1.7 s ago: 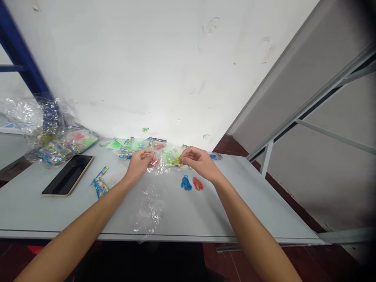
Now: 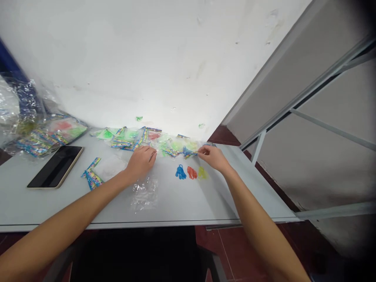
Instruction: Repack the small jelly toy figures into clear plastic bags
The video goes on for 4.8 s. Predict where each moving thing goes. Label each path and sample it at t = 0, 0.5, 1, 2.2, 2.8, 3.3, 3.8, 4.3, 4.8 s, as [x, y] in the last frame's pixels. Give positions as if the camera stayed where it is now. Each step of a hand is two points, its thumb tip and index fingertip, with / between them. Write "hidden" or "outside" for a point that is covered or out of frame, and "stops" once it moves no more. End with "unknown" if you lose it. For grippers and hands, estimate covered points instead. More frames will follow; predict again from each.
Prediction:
clear bag with red jelly toy: [150, 150] [151, 150] [154, 145] [150, 146] [157, 138] [158, 150] [159, 149] [152, 153] [150, 152]
colorful packet header card: [141, 147] [142, 142] [143, 137] [134, 139] [117, 131] [103, 158] stops
left hand: [156, 154]/[158, 155] [146, 152]/[148, 153] [150, 144]/[139, 134] [149, 141]/[147, 143] [129, 138]/[127, 141] [117, 155]/[105, 141] [161, 151]/[162, 147] [150, 142]/[153, 145] [148, 140]/[150, 143]
right hand: [198, 156]/[198, 156] [152, 150]/[161, 146] [164, 143]/[167, 140] [161, 145]/[158, 147] [169, 141]/[171, 145] [162, 144]/[160, 147] [160, 144]/[161, 150] [162, 146]/[160, 148] [159, 150]/[157, 149]

